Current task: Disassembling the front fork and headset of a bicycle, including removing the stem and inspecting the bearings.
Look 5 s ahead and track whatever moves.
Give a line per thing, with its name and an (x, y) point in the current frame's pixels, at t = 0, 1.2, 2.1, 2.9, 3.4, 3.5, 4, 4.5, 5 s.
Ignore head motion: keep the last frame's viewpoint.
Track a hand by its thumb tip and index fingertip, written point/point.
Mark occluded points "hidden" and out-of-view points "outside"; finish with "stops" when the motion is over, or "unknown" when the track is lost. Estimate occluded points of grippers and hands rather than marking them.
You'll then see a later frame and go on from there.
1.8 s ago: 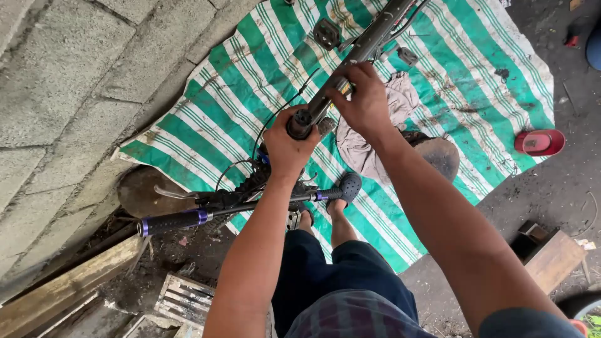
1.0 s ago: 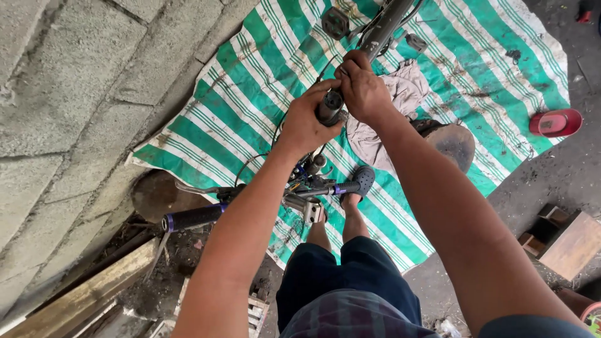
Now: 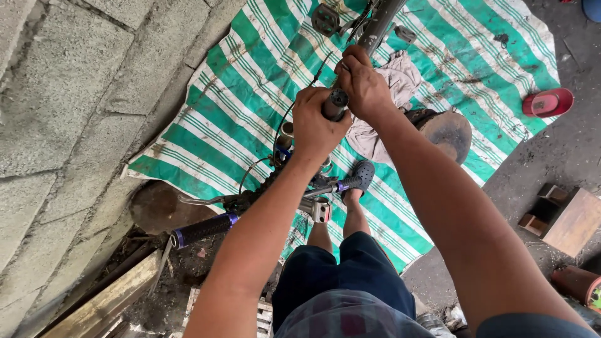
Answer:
gray bicycle: (369, 42) (371, 40) (374, 39) (369, 39) (370, 39) (371, 40) (354, 66) (352, 69) (339, 67)
black headset bearing ring: (332, 110) (331, 116) (334, 115) (325, 113) (325, 113) (327, 113) (325, 113) (326, 111) (315, 106)
left hand: (347, 110)/(338, 100) (345, 138)/(344, 109) (351, 127)/(343, 107) (338, 128)/(329, 94) (338, 122)/(331, 98) (338, 122)/(332, 97) (338, 121)/(323, 89) (334, 129)/(326, 88) (299, 118)/(318, 82)
right hand: (336, 70)/(340, 73) (336, 79)/(340, 75) (339, 76)/(344, 75) (335, 69)/(337, 74) (338, 69)/(338, 71) (338, 69)/(338, 73) (353, 132)/(345, 121) (352, 120)/(350, 98) (339, 93)/(343, 47)

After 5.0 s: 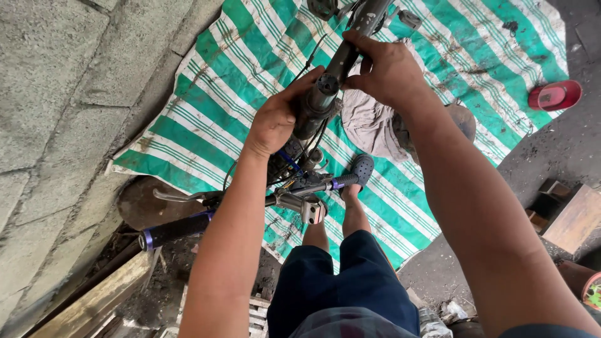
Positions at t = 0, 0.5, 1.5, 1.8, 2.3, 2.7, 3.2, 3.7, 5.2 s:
gray bicycle: (344, 58) (308, 105) (301, 94) (306, 94) (305, 91) (306, 96) (311, 83) (312, 88) (303, 93)
black headset bearing ring: (316, 103) (308, 94) (292, 74) (300, 80) (297, 70) (299, 69) (306, 59) (301, 69) (287, 75)
left hand: (298, 116)/(320, 75) (296, 107)/(305, 71) (285, 87)/(292, 53) (298, 92)/(305, 64) (311, 66)/(309, 62) (297, 81)/(303, 47) (315, 65)/(313, 34) (321, 78)/(316, 50) (299, 73)/(305, 44)
right hand: (342, 86)/(347, 34) (335, 74)/(342, 19) (318, 64)/(321, 21) (325, 68)/(327, 24) (326, 68)/(330, 25) (326, 70)/(330, 24) (326, 58)/(333, 13) (325, 58)/(333, 15) (319, 65)/(321, 18)

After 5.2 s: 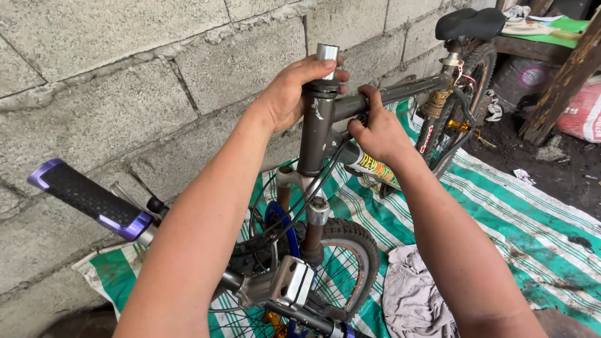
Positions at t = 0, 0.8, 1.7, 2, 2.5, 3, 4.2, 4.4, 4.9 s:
gray bicycle: (336, 146) (334, 146) (333, 145) (334, 144) (332, 147) (334, 145) (339, 146) (336, 149) (372, 110)
black headset bearing ring: (322, 86) (326, 81) (323, 76) (323, 67) (326, 69) (326, 59) (342, 54) (330, 61) (330, 61)
left hand: (334, 65)/(343, 63) (318, 61)/(330, 69) (340, 78)/(337, 64) (348, 71)/(338, 58) (328, 74)/(334, 63) (349, 63)/(325, 52) (339, 48)/(336, 45) (318, 93)/(330, 85) (352, 143)/(332, 131)
right hand: (356, 123)/(360, 92) (357, 123)/(361, 91) (355, 123)/(359, 91) (356, 123)/(360, 91) (356, 124)/(359, 92) (356, 124)/(360, 92) (360, 124)/(366, 91) (356, 130)/(362, 100) (371, 135)/(366, 114)

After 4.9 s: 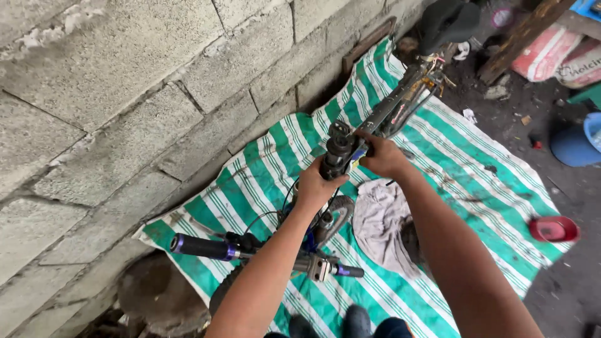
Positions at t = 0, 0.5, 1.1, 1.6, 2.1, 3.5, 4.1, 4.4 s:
gray bicycle: (362, 141) (368, 133) (365, 132) (346, 129) (344, 121) (348, 125) (349, 132) (341, 140)
black headset bearing ring: (341, 134) (341, 134) (341, 134) (341, 134) (321, 132) (375, 95) (396, 125) (425, 118)
metal spacer and hex key bunch: hidden (385, 148) (378, 135) (371, 141) hidden hidden (401, 179) (425, 180)
left hand: (348, 176)/(331, 156) (343, 177)/(331, 158) (341, 180)/(329, 159) (330, 166)/(322, 147) (330, 168)/(319, 149) (335, 172)/(322, 155) (329, 173)/(322, 154) (319, 174)/(308, 160)
right hand: (360, 161)/(355, 135) (372, 169)/(360, 141) (380, 148)/(349, 134) (371, 154)/(345, 137) (340, 163)/(319, 133) (379, 126)/(372, 107) (417, 112)/(378, 146) (447, 107)/(396, 141)

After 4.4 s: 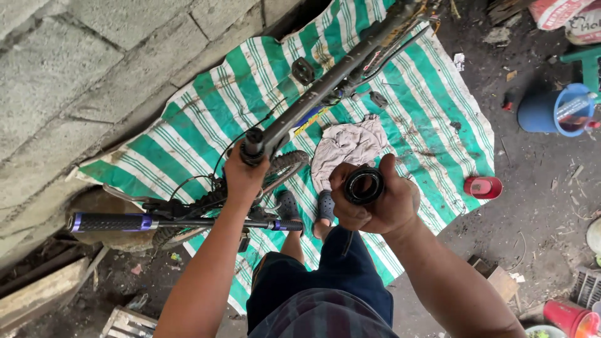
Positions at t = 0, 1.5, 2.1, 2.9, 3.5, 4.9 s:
gray bicycle: (293, 117) (306, 127) (309, 124) (331, 137) (333, 127) (320, 136)
black headset bearing ring: (363, 185) (500, 189) (524, 233) (350, 159) (348, 151) (346, 148)
metal spacer and hex key bunch: (347, 244) (482, 261) (517, 323) hidden hidden hidden
left hand: (264, 156)/(252, 138) (278, 177)/(265, 160) (282, 176)/(266, 160) (297, 194)/(294, 158) (294, 187)/(298, 151) (287, 197)/(273, 190)
right hand: (398, 157)/(333, 187) (562, 163)/(478, 185) outside/(505, 229) (360, 142)/(338, 161) (361, 135)/(337, 150) (353, 134)/(334, 146)

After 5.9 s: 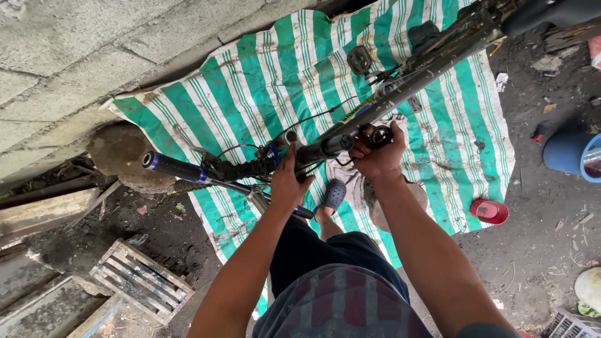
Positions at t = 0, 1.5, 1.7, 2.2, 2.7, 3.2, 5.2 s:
gray bicycle: (362, 117) (335, 95) (331, 91) (309, 68) (298, 55) (297, 50) hidden
black headset bearing ring: (379, 137) (424, 227) (422, 236) (420, 228) (412, 229) (409, 231) hidden
metal spacer and hex key bunch: hidden (429, 249) (428, 260) (427, 251) (419, 252) (417, 254) hidden
left hand: (313, 175)/(291, 143) (303, 120)/(279, 97) (297, 113)/(274, 90) (278, 79)/(261, 62) (270, 57)/(251, 39) (267, 52)/(248, 34) unknown
right hand: (392, 123)/(369, 133) (424, 212)/(411, 229) (422, 222)/(411, 237) (419, 208)/(415, 230) (413, 214)/(399, 231) (413, 215)/(399, 233) (587, 15)/(566, 10)

